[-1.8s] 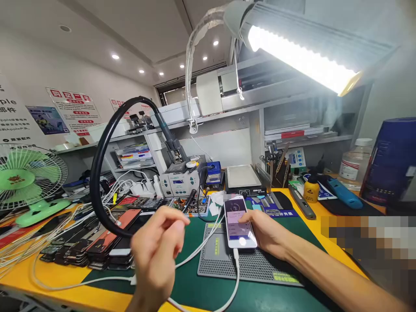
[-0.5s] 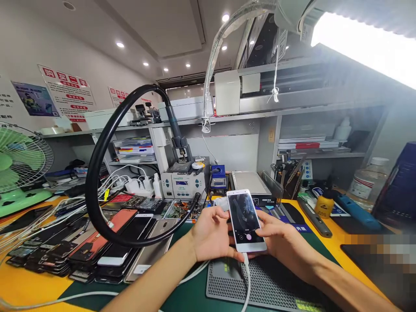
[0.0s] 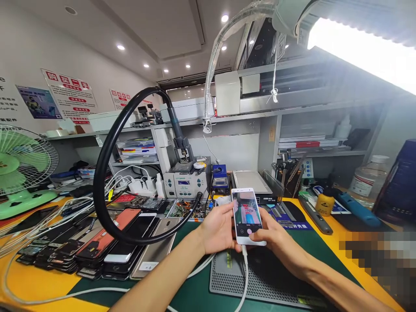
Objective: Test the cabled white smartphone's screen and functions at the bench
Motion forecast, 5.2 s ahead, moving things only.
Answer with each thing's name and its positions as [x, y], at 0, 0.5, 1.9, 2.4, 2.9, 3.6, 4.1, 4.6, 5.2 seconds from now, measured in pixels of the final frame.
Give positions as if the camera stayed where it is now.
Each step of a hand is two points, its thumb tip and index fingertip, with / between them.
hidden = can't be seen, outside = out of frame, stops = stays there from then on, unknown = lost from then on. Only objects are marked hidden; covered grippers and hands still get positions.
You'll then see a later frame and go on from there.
right hand: [253, 234]/[244, 212] [253, 231]/[245, 206] [252, 232]/[249, 207] [252, 232]/[254, 203] [253, 233]/[254, 203] [252, 231]/[249, 206] [257, 234]/[248, 212] [261, 235]/[244, 213] [259, 239]/[242, 215]

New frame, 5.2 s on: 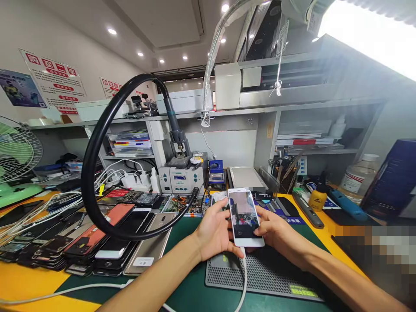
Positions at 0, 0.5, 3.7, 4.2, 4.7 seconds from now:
white smartphone with charging cable: [245, 218] [246, 223] [254, 222] stops
right hand: [256, 234]/[239, 210] [253, 227]/[241, 218] [257, 212]/[245, 209] [256, 214]/[242, 209] [257, 213]/[244, 212]

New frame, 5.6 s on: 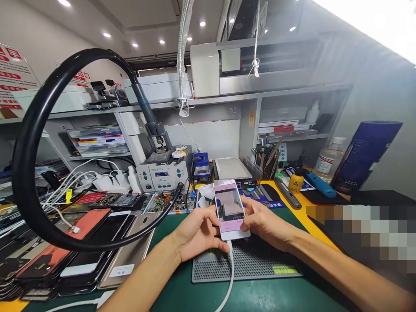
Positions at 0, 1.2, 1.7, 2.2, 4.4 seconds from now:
white smartphone with charging cable: [231, 210] [230, 210] [230, 212] [232, 213] [230, 200]
left hand: [221, 224]/[234, 207] [214, 212]/[232, 213] [217, 214]/[236, 214] [218, 213]/[239, 216] unknown
right hand: [244, 230]/[228, 205] [248, 231]/[224, 205] [244, 227]/[225, 206] [242, 224]/[223, 203] [241, 220]/[222, 198]

